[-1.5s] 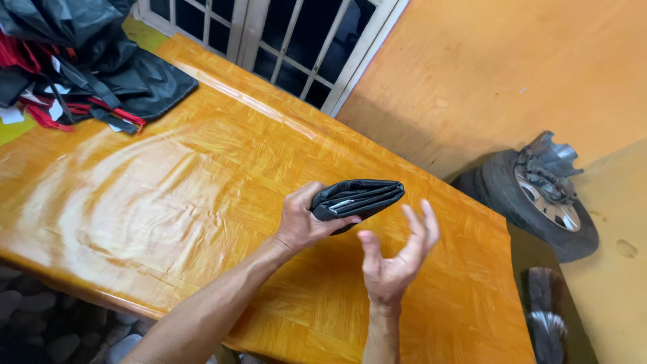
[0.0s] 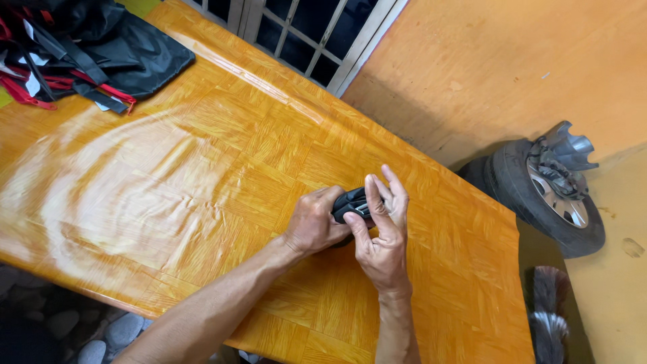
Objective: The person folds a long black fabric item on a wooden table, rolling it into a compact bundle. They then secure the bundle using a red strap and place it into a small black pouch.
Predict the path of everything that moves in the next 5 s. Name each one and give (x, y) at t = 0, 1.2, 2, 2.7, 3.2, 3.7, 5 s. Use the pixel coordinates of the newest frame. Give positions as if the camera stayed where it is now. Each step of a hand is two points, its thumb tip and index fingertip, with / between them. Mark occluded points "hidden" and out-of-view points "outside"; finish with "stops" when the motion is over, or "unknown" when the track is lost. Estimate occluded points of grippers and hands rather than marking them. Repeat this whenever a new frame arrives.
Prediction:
folded black fabric bundle: (353, 207) (361, 238) (370, 220) (371, 219) (373, 254) (349, 241) (331, 245)
left hand: (354, 219)/(344, 212) (349, 200)/(336, 210) (349, 202)/(347, 206) (369, 212)/(374, 194) (386, 216)/(383, 208) (358, 189)/(346, 200) (348, 199)/(324, 193)
right hand: (352, 215)/(364, 184) (371, 172)/(377, 186) (338, 257)/(369, 225) (367, 256)/(377, 213) (385, 232)/(376, 213) (368, 193)/(362, 208) (360, 189)/(350, 211)

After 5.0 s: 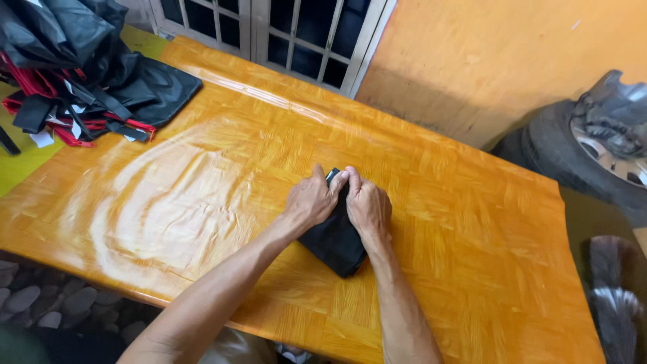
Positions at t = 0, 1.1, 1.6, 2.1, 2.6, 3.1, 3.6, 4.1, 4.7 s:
folded black fabric bundle: (337, 231) (328, 232) (334, 228) (336, 236) (341, 239) (331, 238) (331, 242) (354, 266) (352, 268)
black pouch with red zipper: (154, 94) (154, 94) (154, 94) (154, 94) (154, 94) (154, 94) (206, 120) (303, 176) (314, 168)
left hand: (346, 184)/(326, 183) (343, 179)/(342, 189) (350, 181)/(341, 190) (332, 181)/(335, 186) (338, 183)/(337, 195) (334, 180)/(330, 176) (312, 179)/(309, 167) (367, 213)/(367, 215) (365, 207)/(366, 199)
right hand: (354, 172)/(352, 196) (333, 198)/(347, 183) (330, 201)/(359, 182) (345, 184)/(357, 198) (347, 187)/(363, 196) (165, 147)/(146, 126) (214, 162)/(213, 159) (306, 181)/(316, 172) (343, 267)/(354, 249)

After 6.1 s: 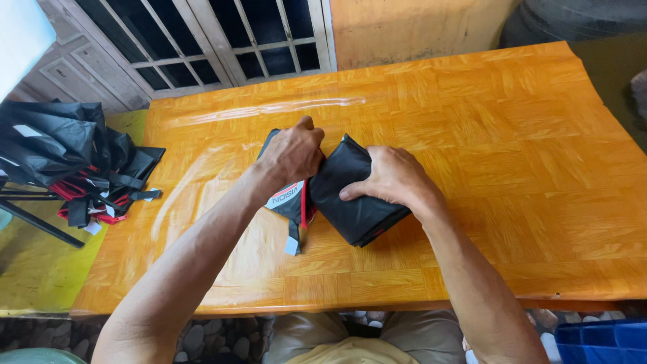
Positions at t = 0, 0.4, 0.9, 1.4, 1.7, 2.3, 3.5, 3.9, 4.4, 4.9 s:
folded black fabric bundle: (354, 194) (341, 197) (324, 212) (326, 215) (325, 206) (341, 226) hidden hidden hidden hidden
black pouch with red zipper: (286, 180) (271, 158) (263, 156) (267, 152) (295, 143) (322, 164) (348, 207) (343, 212) (346, 196) (342, 183)
left hand: (316, 156)/(316, 149) (293, 160)/(305, 155) (293, 171)/(291, 164) (312, 195)/(321, 184) (293, 188)/(240, 164) (343, 231)/(321, 191) (345, 254)/(334, 219) (342, 243)/(336, 215) (330, 190)/(311, 182) (328, 223)/(323, 204)
right hand: (340, 202)/(364, 178) (320, 210)/(335, 177) (315, 213)/(324, 192) (321, 215)/(334, 173) (322, 213)/(347, 179) (366, 234)/(375, 165) (370, 252)/(367, 217) (356, 241)/(362, 200) (357, 194)/(392, 155) (367, 221)/(378, 195)

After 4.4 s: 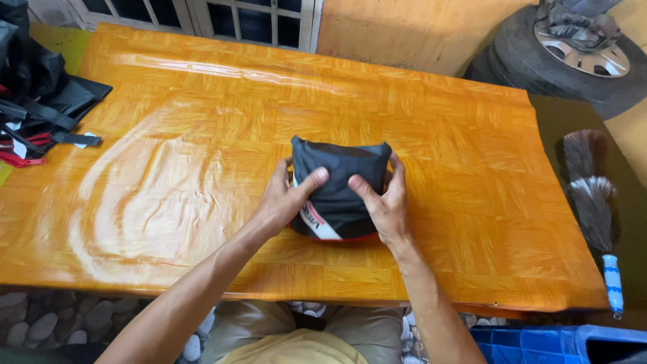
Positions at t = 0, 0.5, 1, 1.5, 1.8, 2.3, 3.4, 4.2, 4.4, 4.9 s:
black pouch with red zipper: (339, 190) (336, 176) (339, 178) (323, 191) (318, 197) (322, 192) (333, 202) (333, 205) (332, 206) (335, 188)
left hand: (327, 182)/(300, 168) (312, 215)/(312, 194) (302, 215)/(312, 206) (312, 248)/(294, 235) (290, 223)/(298, 208) (305, 238)/(304, 232) (303, 245)/(298, 251) (314, 264)/(310, 250) (335, 204)/(338, 174) (341, 209)/(322, 155)
right hand: (351, 190)/(388, 158) (349, 218)/(367, 195) (364, 219)/(377, 202) (313, 246)/(316, 208) (340, 215)/(337, 212) (326, 236)/(330, 241) (303, 191)/(303, 167) (340, 241)/(334, 215) (332, 218)/(332, 186) (327, 203)/(330, 169)

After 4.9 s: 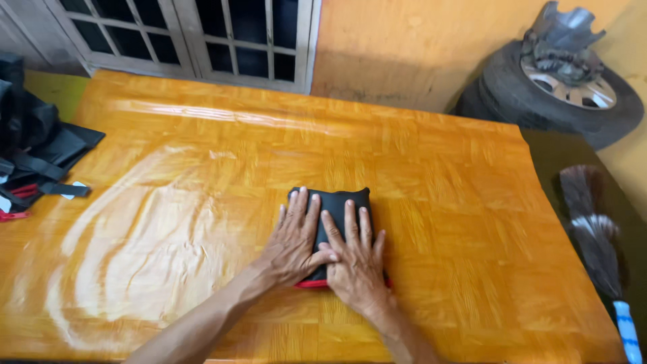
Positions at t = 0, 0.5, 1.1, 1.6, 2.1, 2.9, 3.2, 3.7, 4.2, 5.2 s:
black pouch with red zipper: (332, 237) (342, 215) (344, 218) (345, 213) (349, 213) stops
left hand: (338, 260)/(318, 202) (343, 226)/(321, 186) (356, 203)/(342, 192) (370, 212)/(346, 180) (364, 203)/(348, 176) (321, 264)/(322, 262) (325, 262)/(323, 263) (324, 256)/(325, 260) (331, 256)/(324, 265) (325, 258)/(330, 255)
right hand: (324, 253)/(326, 218) (333, 223)/(323, 203) (352, 197)/(349, 186) (351, 197)/(355, 175) (353, 196)/(362, 175) (334, 262)/(336, 243) (335, 252)/(333, 243) (334, 257)/(334, 248) (316, 208)/(320, 194) (321, 212)/(336, 181)

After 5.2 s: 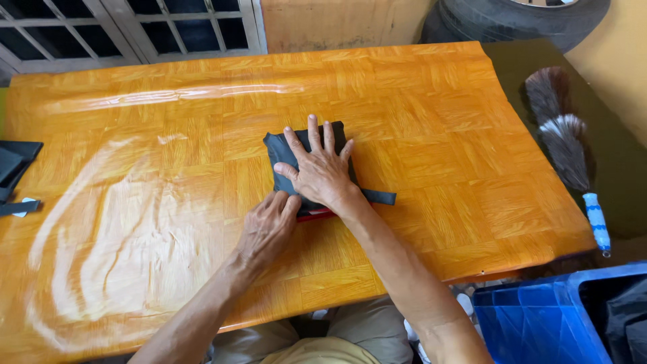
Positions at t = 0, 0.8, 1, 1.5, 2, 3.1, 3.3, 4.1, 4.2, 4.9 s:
left hand: (294, 215)/(297, 211) (314, 206)/(299, 150) (321, 174)/(309, 136) (322, 189)/(291, 140) (324, 201)/(297, 144) (284, 215)/(274, 207) (285, 215)/(276, 207) (285, 219)/(276, 211) stops
right hand: (276, 170)/(288, 136) (296, 156)/(301, 128) (301, 160)/(301, 129) (297, 161)/(306, 132) (301, 161)/(305, 133) (277, 233)/(286, 228) (275, 236)/(283, 231) (287, 234)/(279, 226) (286, 235)/(280, 226) (290, 234)/(288, 238)

